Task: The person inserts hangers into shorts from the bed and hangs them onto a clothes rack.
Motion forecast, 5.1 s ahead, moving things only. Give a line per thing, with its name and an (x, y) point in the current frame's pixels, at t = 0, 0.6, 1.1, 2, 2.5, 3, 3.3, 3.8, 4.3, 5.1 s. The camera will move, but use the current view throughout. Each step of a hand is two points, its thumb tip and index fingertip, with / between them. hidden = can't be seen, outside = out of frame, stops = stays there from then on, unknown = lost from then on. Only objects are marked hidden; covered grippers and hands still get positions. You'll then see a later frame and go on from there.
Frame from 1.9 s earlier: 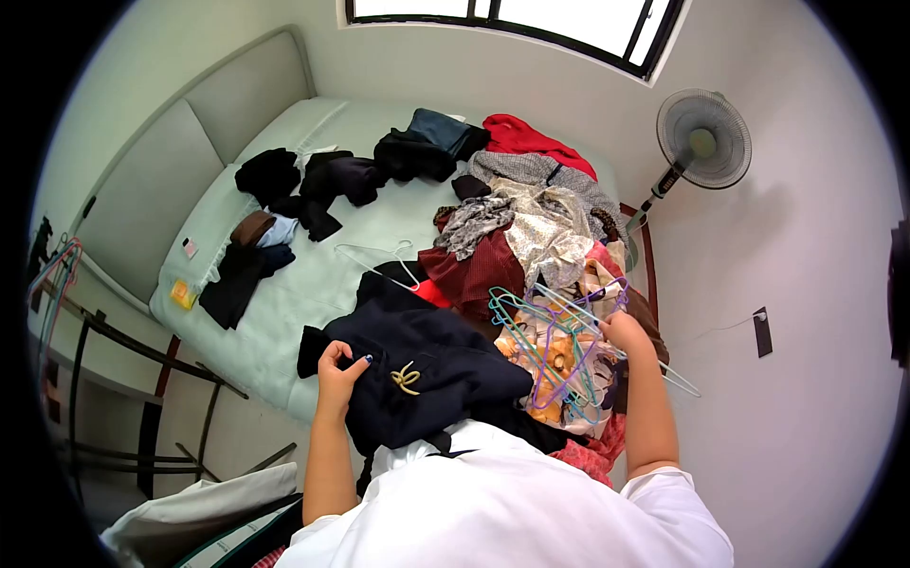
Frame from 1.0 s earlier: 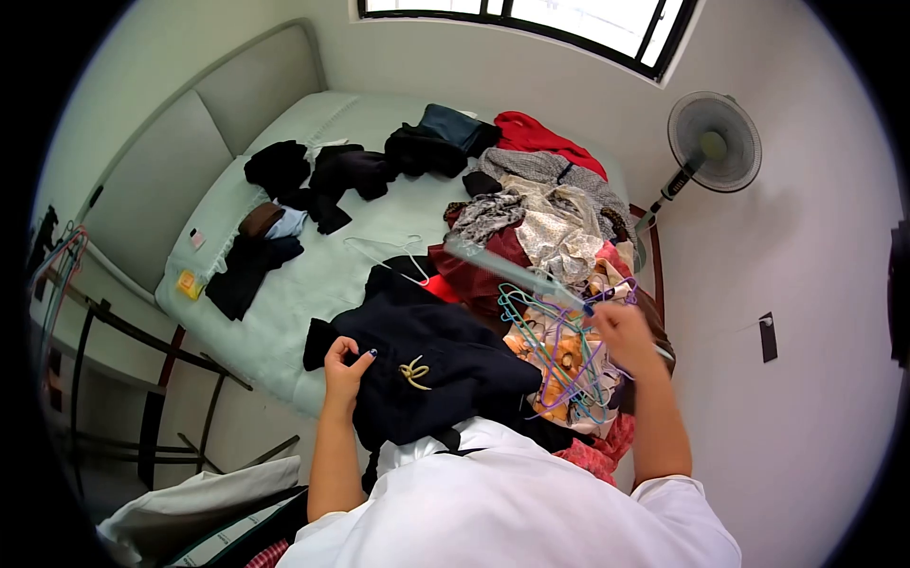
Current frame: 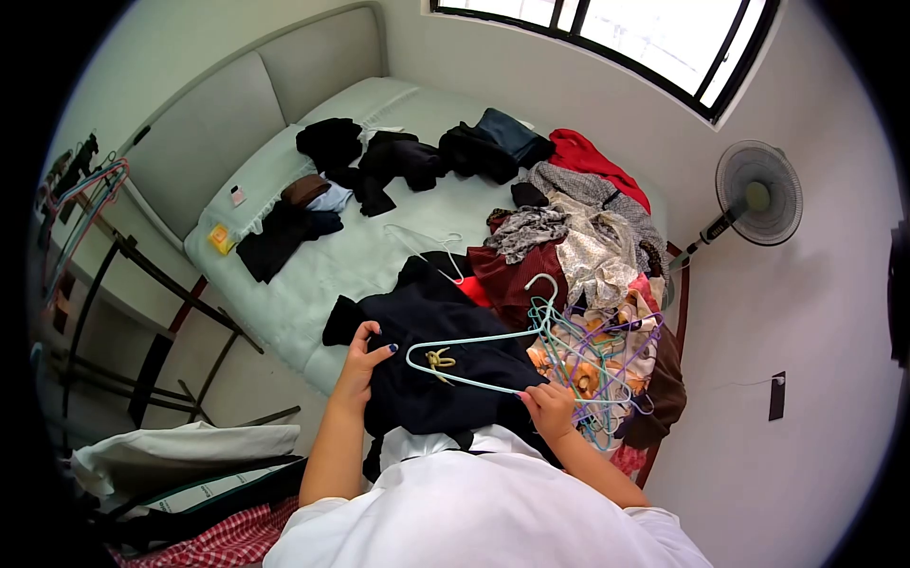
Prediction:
navy shorts with yellow drawstring: (446, 358) (453, 368) (464, 383) (477, 387) (476, 385) (473, 379) stops
light blue hanger: (520, 358) (517, 369) (526, 406) (531, 422) (528, 420) (529, 417) (533, 412) (534, 409) (536, 411) (540, 415)
lavender hanger with clips: (620, 338) (620, 338) (620, 338) (620, 338) (620, 338) (620, 338) (623, 298) (599, 286) (602, 318) (602, 318)
purple hanger: (593, 361) (593, 361) (593, 361) (593, 361) (593, 361) (598, 347) (602, 306) (576, 265) (551, 306) (551, 306)
left hand: (394, 349)/(380, 331) (411, 378)/(394, 334) (414, 411)/(398, 366) (420, 418)/(404, 389) (418, 417)/(402, 394) (419, 421)/(400, 396) (424, 415)/(404, 388) (424, 409)/(407, 384) unknown
right hand: (521, 395)/(530, 394) (509, 407)/(518, 402) (559, 401)/(562, 396) (576, 403)/(585, 395) (561, 395)/(577, 391) (551, 354)/(569, 354) (583, 322)/(590, 320) (604, 301)/(600, 289) (577, 342)/(575, 337) (562, 381)/(567, 376)

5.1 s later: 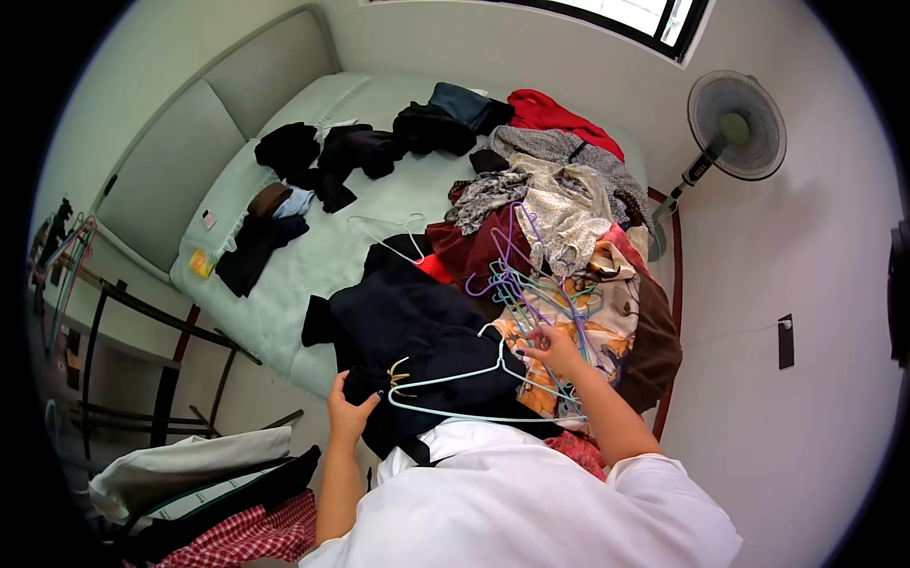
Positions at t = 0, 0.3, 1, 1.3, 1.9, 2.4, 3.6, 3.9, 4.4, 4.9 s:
navy shorts with yellow drawstring: (424, 356) (411, 359) (394, 373) (396, 373) (389, 381) (407, 374) (398, 377) (394, 379) (393, 378) (386, 380)
light blue hanger: (495, 392) (490, 391) (501, 340) (533, 333) stops
lavender hanger with clips: (569, 281) (569, 281) (555, 281) (571, 264) (559, 285) (669, 292) (411, 361) (415, 363) (413, 345) (461, 348)
left hand: (378, 394)/(359, 373) (365, 391)/(342, 372) (339, 394)/(312, 379) (340, 393)/(314, 378) (329, 391)/(323, 385) (341, 386)/(333, 377) (338, 391)/(334, 380) (332, 395)/(332, 384) (362, 397)/(343, 380) (386, 406)/(361, 387)
right hand: (525, 352)/(531, 345) (505, 383)/(511, 377) (562, 346)/(567, 349) (597, 298)/(600, 301) (578, 308)/(573, 316) (651, 260)/(657, 269) (435, 398)/(431, 395) (438, 394)/(435, 386) (421, 397)/(418, 392) (396, 389)/(394, 403)

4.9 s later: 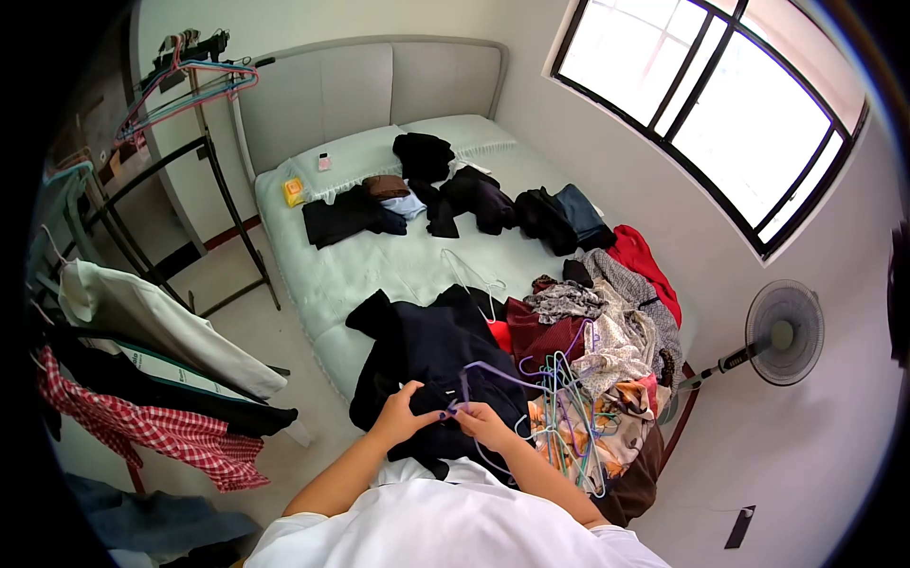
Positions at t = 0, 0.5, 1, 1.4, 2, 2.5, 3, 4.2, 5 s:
lavender hanger with clips: (512, 405) (503, 394) (503, 401) (500, 400) (497, 436) (513, 465) (479, 451) (430, 352) (426, 346)
left hand: (439, 415)/(425, 389) (421, 399)/(414, 391) (416, 399)/(413, 391) (422, 406)/(420, 392) (422, 424)/(420, 393) (437, 443)/(437, 430) (449, 446)/(447, 443) (358, 379)/(359, 401) (366, 368)/(362, 387)
right hand: (456, 406)/(445, 416) (481, 399)/(463, 409) (451, 414)/(459, 421) (447, 410)/(456, 417) (439, 417)/(449, 418) (430, 425)/(433, 422) (409, 431)/(412, 424) (468, 393)/(486, 376) (476, 404)/(479, 386)

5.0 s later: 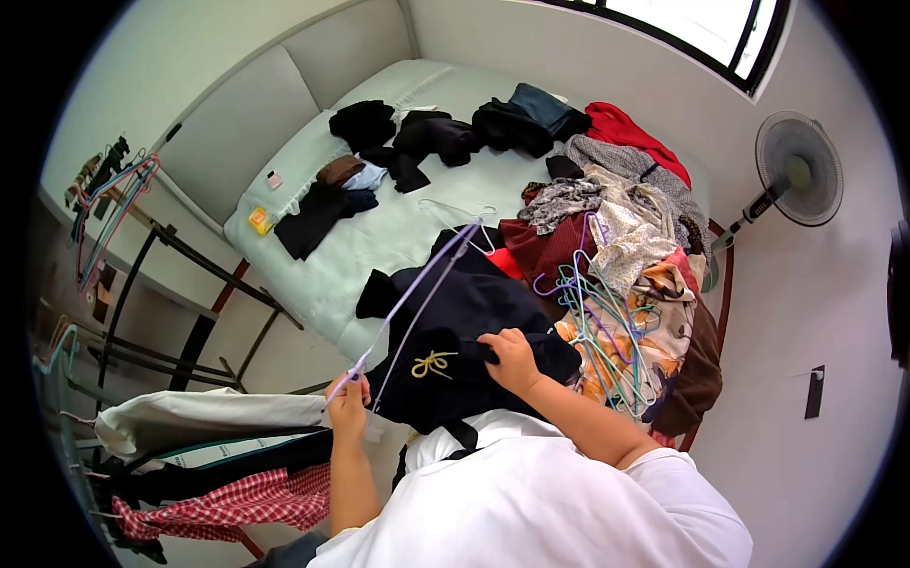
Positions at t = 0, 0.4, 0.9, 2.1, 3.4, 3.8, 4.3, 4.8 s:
navy shorts with yellow drawstring: (462, 362) (471, 361) (470, 361) (466, 374) (474, 371) (475, 373) (473, 376) (431, 401)
lavender hanger with clips: (405, 324) (400, 320) (428, 325) (395, 329) (439, 352) (450, 353) (450, 356) (391, 366)
left hand: (355, 374)/(361, 392) (438, 398)/(412, 396) (442, 401)/(418, 406) (353, 387)/(363, 410) (385, 404)/(379, 425) (404, 410)/(398, 424) (401, 408)/(392, 421) (324, 394)/(324, 409)
right hand: (489, 358)/(482, 339) (465, 389)/(456, 370) (450, 414)/(454, 388) (511, 324)/(522, 315) (517, 304)/(520, 292) (517, 305)/(516, 299) (520, 303)/(517, 296) (502, 312)/(505, 292)

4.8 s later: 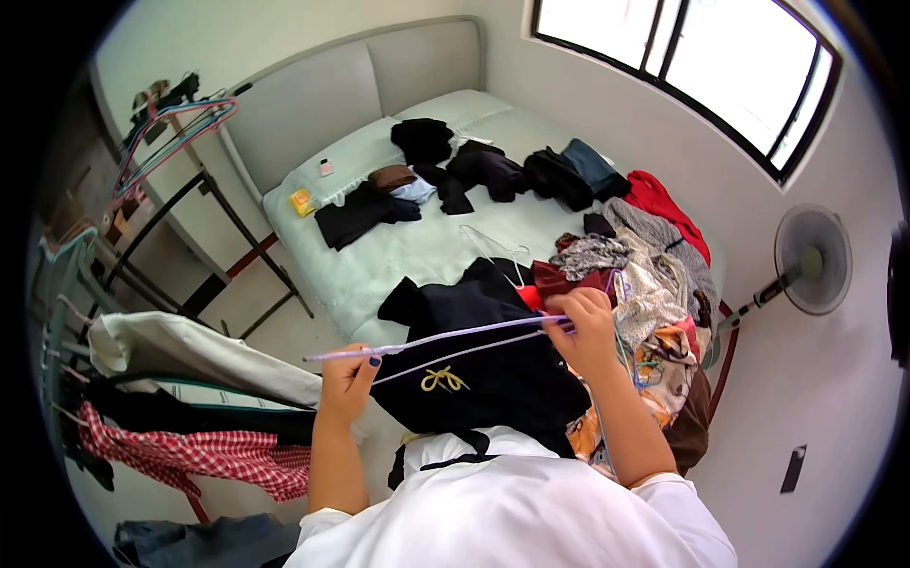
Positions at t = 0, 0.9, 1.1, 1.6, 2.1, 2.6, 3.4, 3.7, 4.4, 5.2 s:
navy shorts with yellow drawstring: (476, 383) (420, 406) (407, 408) (333, 501) (281, 528) (259, 532) (257, 529) (250, 518) (254, 509) (245, 518)
lavender hanger with clips: (448, 345) (274, 419) (248, 450) (167, 559) hidden hidden (142, 546) (142, 537) (145, 531) (135, 538)
left hand: (375, 356)/(366, 374) (243, 448)/(242, 444) (226, 479)/(224, 475) outside unknown
right hand: (551, 320)/(559, 303) (436, 357)/(459, 369) (458, 380)/(496, 388) (187, 501)/(242, 507) unknown

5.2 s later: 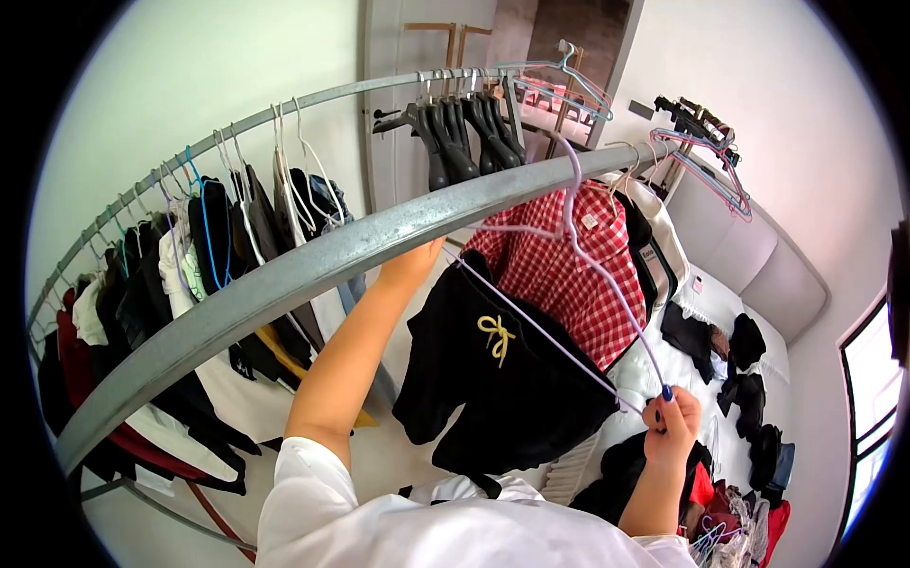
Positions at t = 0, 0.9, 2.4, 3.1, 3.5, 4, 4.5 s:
navy shorts with yellow drawstring: (498, 372) (463, 362) (372, 274) (373, 284) stops
lavender hanger with clips: (557, 284) (531, 279) (332, 159) (345, 181) hidden hidden hidden
left hand: (442, 229)/(443, 218) (405, 292)/(393, 267) (327, 248)/(319, 229) (418, 309)/(411, 291) (567, 362)/(561, 337) (609, 431)/(600, 409) (646, 413)/(650, 398)
right hand: (667, 394)/(661, 415) (595, 334)/(593, 350) (347, 189)/(345, 201) (455, 313)/(452, 306) (589, 382)/(586, 375) (653, 467)/(653, 463) (652, 471)/(653, 469)

